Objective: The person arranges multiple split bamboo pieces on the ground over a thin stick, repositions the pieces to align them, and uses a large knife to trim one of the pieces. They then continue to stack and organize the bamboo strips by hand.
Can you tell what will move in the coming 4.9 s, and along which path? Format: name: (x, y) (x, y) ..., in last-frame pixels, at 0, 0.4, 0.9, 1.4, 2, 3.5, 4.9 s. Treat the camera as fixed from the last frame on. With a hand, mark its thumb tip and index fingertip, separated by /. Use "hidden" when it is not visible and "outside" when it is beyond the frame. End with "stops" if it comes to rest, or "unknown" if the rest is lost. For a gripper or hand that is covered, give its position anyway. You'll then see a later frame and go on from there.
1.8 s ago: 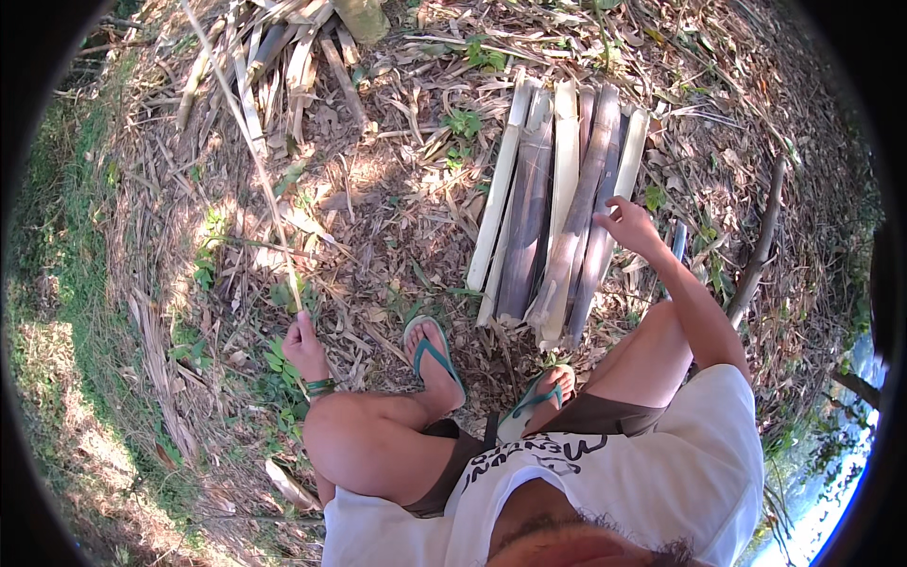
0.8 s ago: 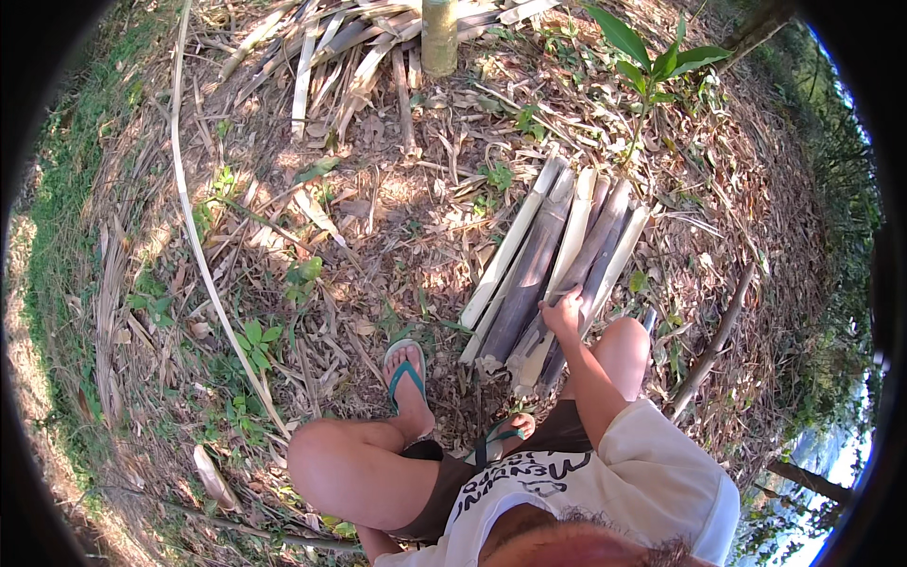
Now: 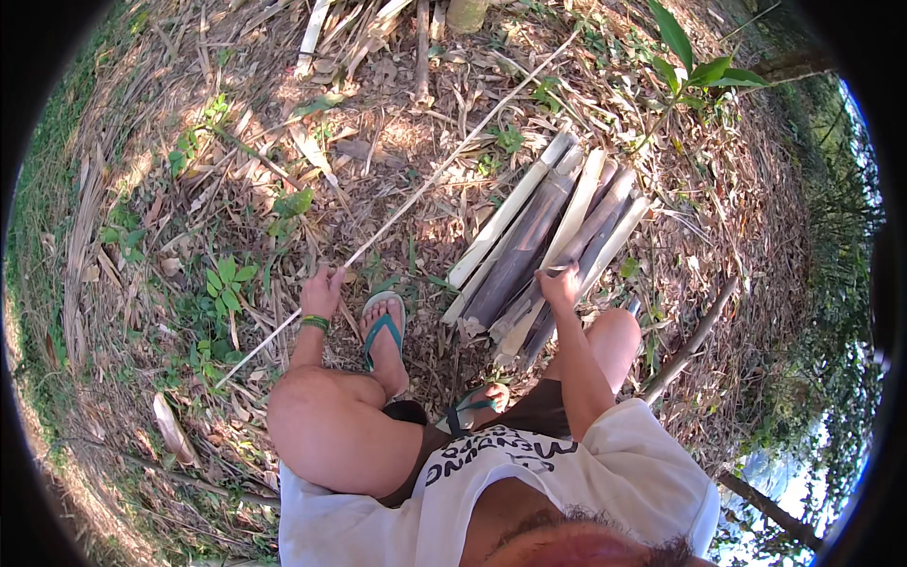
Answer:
long thin bamboo strip: (422, 190) (371, 205) (352, 222) (389, 177) stops
narrow brown bamboo piece: (572, 252) (503, 217) (374, 214) (371, 222) stops
broad brown bamboo piece with pale inside: (574, 215) (574, 215) (574, 215) (563, 235) (415, 205) (391, 212) (350, 193)
cream split bamboo piece: (611, 248) (611, 248) (611, 248) (611, 248) (611, 248) (586, 271) (344, 233)
left hand: (343, 271)/(331, 278) (300, 298)/(291, 306) (284, 293)/(276, 303) (319, 291)/(293, 278) (346, 285)/(315, 261) unknown
right hand: (537, 272)/(580, 261) (489, 245)/(512, 221) (392, 267)/(397, 241) (538, 277)/(560, 262) (433, 230)/(433, 209) (550, 279)/(581, 284) (375, 240)/(395, 207)

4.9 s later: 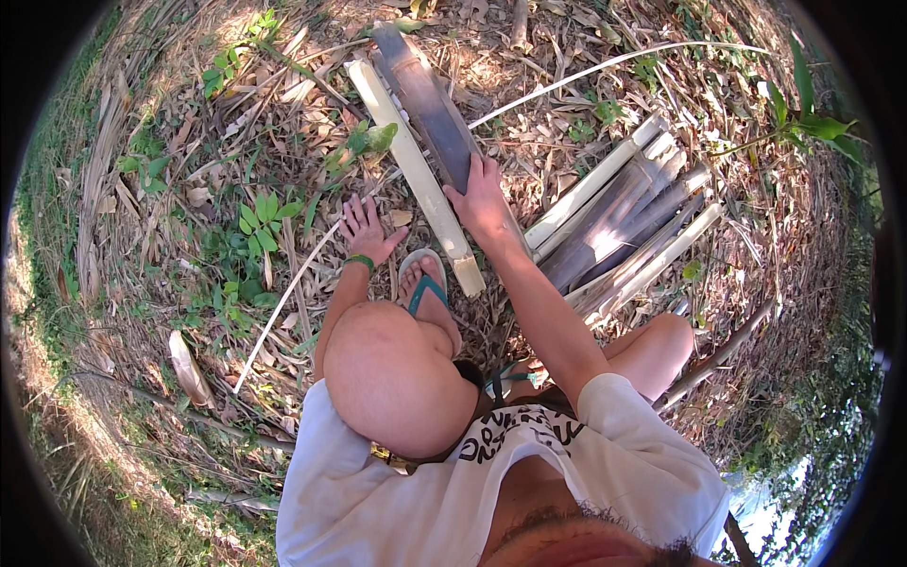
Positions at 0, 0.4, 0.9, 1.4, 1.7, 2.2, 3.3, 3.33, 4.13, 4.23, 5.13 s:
broad brown bamboo piece with pale inside: (442, 135) (498, 155) stops
wide dark bamboo piece: (598, 227) (603, 221) (609, 241) (460, 145) (420, 159) (411, 156) stops
slim dark bamboo piece: hidden hidden hidden (632, 229) (632, 229) (620, 234) (453, 153) stops
pale split bamboo piece: (581, 215) (581, 215) (581, 215) (581, 215) (581, 215) (581, 215) (581, 215) (624, 208) (620, 226) (617, 225) (476, 171)
right hand: (449, 187)/(476, 155) (565, 228)/(604, 226) (578, 257)/(625, 256) (463, 224)/(492, 170) (454, 197)/(474, 161) (579, 248)/(596, 257) (539, 204)/(576, 198) (544, 208)/(582, 206) (600, 223)/(645, 213) (588, 221)/(648, 216) (476, 207)/(459, 172)

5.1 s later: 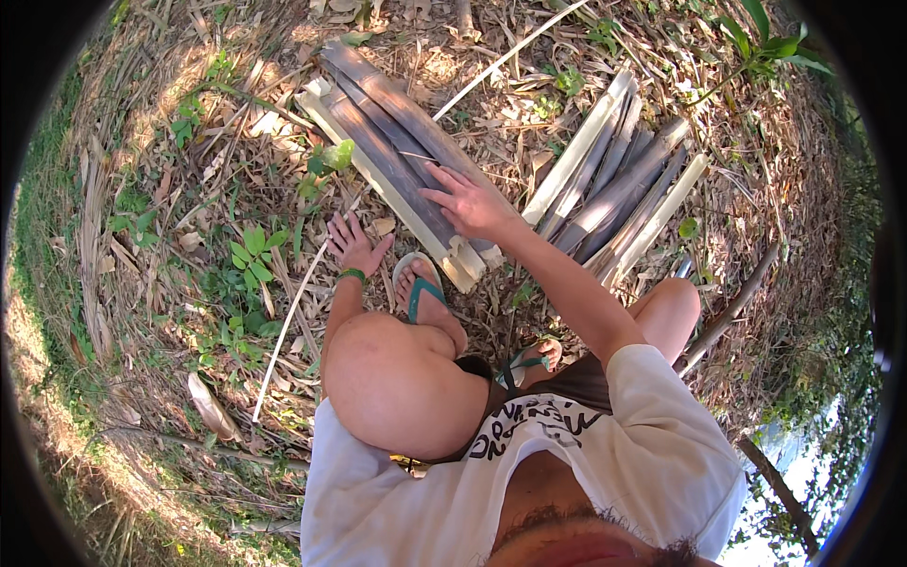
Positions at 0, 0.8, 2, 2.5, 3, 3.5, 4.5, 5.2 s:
broad brown bamboo piece with pale inside: (419, 130) (408, 173) (399, 170) (399, 170) hidden hidden hidden hidden
pale bamboo piece with gray back: (577, 149) (577, 149) (491, 125) (410, 136) (423, 160) (423, 160) hidden hidden
gray-brown bamboo piece: (621, 190) (621, 190) (621, 190) (621, 190) (621, 190) (627, 188) (369, 191) (414, 192)
right hand: (454, 203)/(430, 173) (465, 186)/(480, 165) (510, 202)/(531, 185) (462, 211)/(463, 167) (518, 183)/(540, 169) (578, 214)/(619, 212) (408, 248)/(402, 211) (544, 207)/(574, 208)

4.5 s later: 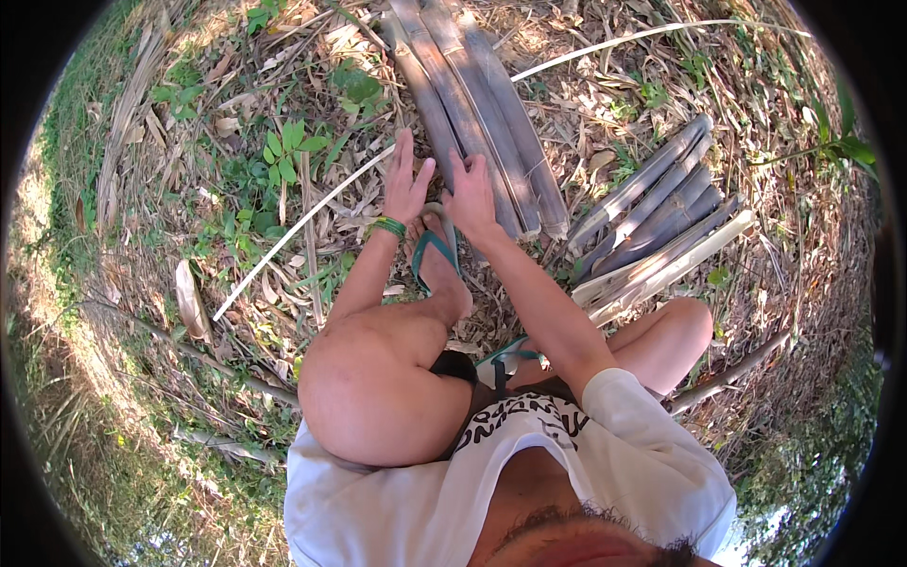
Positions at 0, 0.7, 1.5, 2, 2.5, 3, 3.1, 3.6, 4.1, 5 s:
gray-brown bamboo piece: (429, 113) (478, 124) (478, 124) (478, 124) (478, 124) (478, 124) (478, 124) (478, 124) (478, 124) hidden
narrow gray bamboo piece: (638, 184) (644, 182) (482, 123) (427, 146) (430, 159) (423, 138) stops
gray bamboo piece with pale inside: (656, 196) (656, 196) (656, 196) (656, 196) (647, 202) (647, 197) (636, 171) (476, 93) (500, 123) (500, 123)
tan-brown bamboo piece: hidden hidden hidden hidden (682, 246) (682, 246) (682, 246) (682, 246) (682, 246) (659, 201)
left hand: (431, 165)/(406, 134) (456, 162)/(417, 132) (341, 275)/(308, 253) (434, 173)/(420, 115) (441, 152)/(390, 128) (427, 117)/(384, 103) (429, 119)/(388, 110) (451, 132)/(411, 110) (451, 136)/(410, 113) (548, 179)/(536, 121)
right hand: (444, 196)/(450, 157) (588, 203)/(616, 214) (474, 221)/(509, 179) (456, 207)/(469, 174) (613, 212)/(639, 217) (641, 204)/(651, 199) (629, 191)/(642, 175) (477, 157)/(478, 124) (604, 216)/(628, 192) (642, 236)/(674, 222)

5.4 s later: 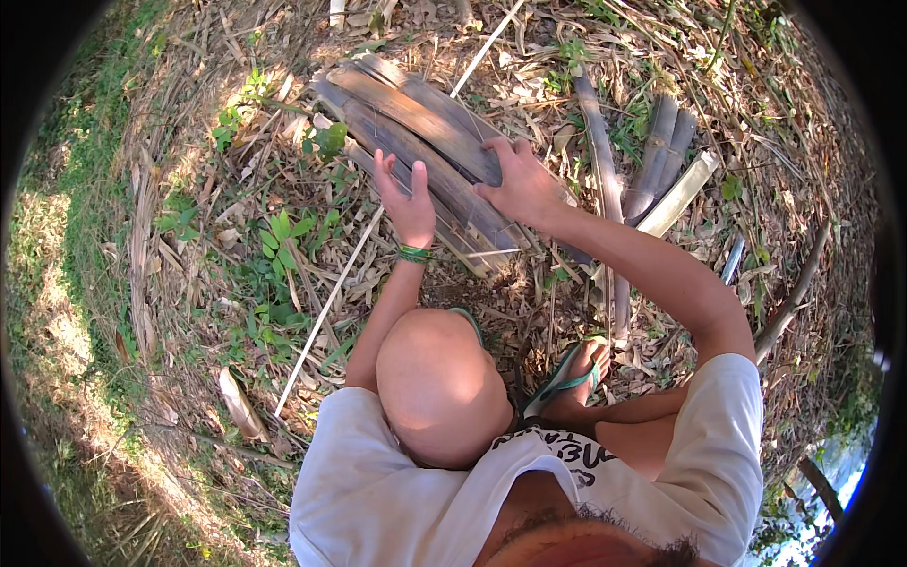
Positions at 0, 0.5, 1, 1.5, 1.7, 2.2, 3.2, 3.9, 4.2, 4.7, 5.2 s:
curved dark bamboo piece: (607, 184) (610, 193) (589, 146) (629, 110) (687, 117) (750, 150) (493, 149) (482, 151) stops
broad gray bamboo piece with cream inside: (675, 201) (675, 201) (675, 201) (675, 201) (675, 201) (675, 201) (675, 201) (647, 158) (530, 106) (469, 113) (465, 118)
gray split bamboo piece: (677, 149) (677, 149) (677, 149) (677, 149) (677, 149) (677, 149) (677, 149) (677, 149) (677, 149) (677, 149) (670, 174)
left hand: (427, 162)/(384, 148) (468, 163)/(439, 133) (469, 162)/(436, 131) (474, 159)/(437, 126) (476, 160)/(439, 127) (472, 161)/(435, 130) (477, 164)/(456, 133) (491, 166)/(445, 125) (474, 160)/(430, 128) (470, 133)/(454, 101) (473, 140)/(455, 105)
right hand: (484, 193)/(494, 148) (596, 215)/(618, 170) (590, 182)/(599, 126) (642, 128)/(624, 73) (702, 145)/(693, 107) (744, 183)/(761, 150) (538, 171)/(547, 156) (643, 169)/(644, 151) (559, 127)/(540, 111) (476, 130)/(477, 113) (629, 200)/(656, 185)

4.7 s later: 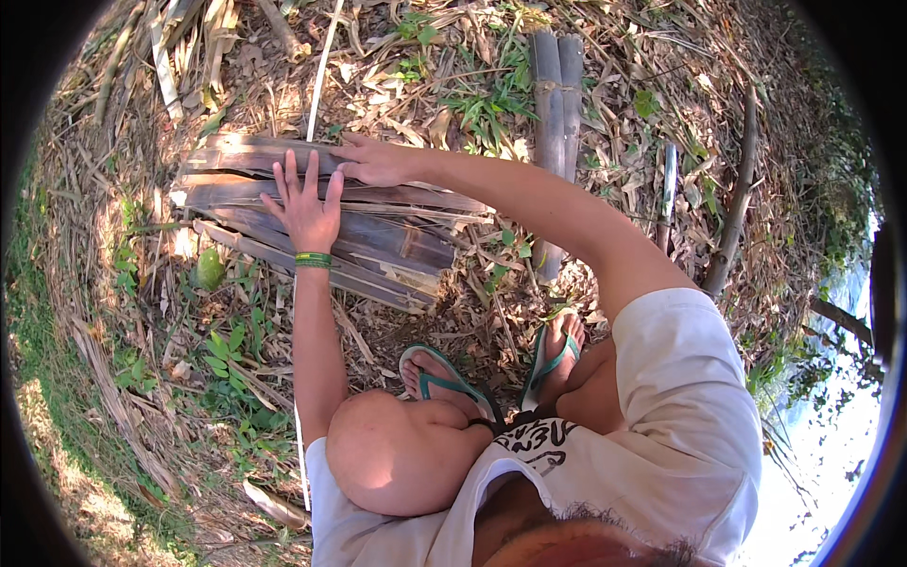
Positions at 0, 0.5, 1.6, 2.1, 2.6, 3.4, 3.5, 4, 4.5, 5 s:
long thin bamboo strip: (310, 133) (310, 133) (310, 133) (310, 133) (310, 133) (310, 133) (310, 133) (310, 133) (310, 133) (292, 285)
gray split bamboo piece: (570, 120) (571, 120) (340, 133) (321, 140) (342, 143) (342, 143) hidden hidden hidden hidden
gray bamboo piece with node: (550, 145) (550, 145) (550, 145) (550, 145) (568, 155) (400, 135) (309, 190) (287, 209) (307, 205) (307, 205)
left hand: (339, 174)/(308, 148) (346, 178)/(312, 151) (330, 177)/(278, 162) (332, 160)/(280, 140) (326, 170)/(286, 146) (327, 357)/(310, 356) (328, 342)/(314, 337) (335, 272)/(323, 271) (300, 391)/(302, 383) (253, 381)/(257, 369)
right hand: (343, 168)/(339, 145) (535, 159)/(559, 130) (357, 133)/(361, 118) (361, 177)/(359, 152) (536, 175)/(555, 144) (470, 178)/(444, 114) (395, 208)/(358, 153) (349, 237)/(305, 212) (341, 254)/(304, 231) (374, 216)/(350, 184)

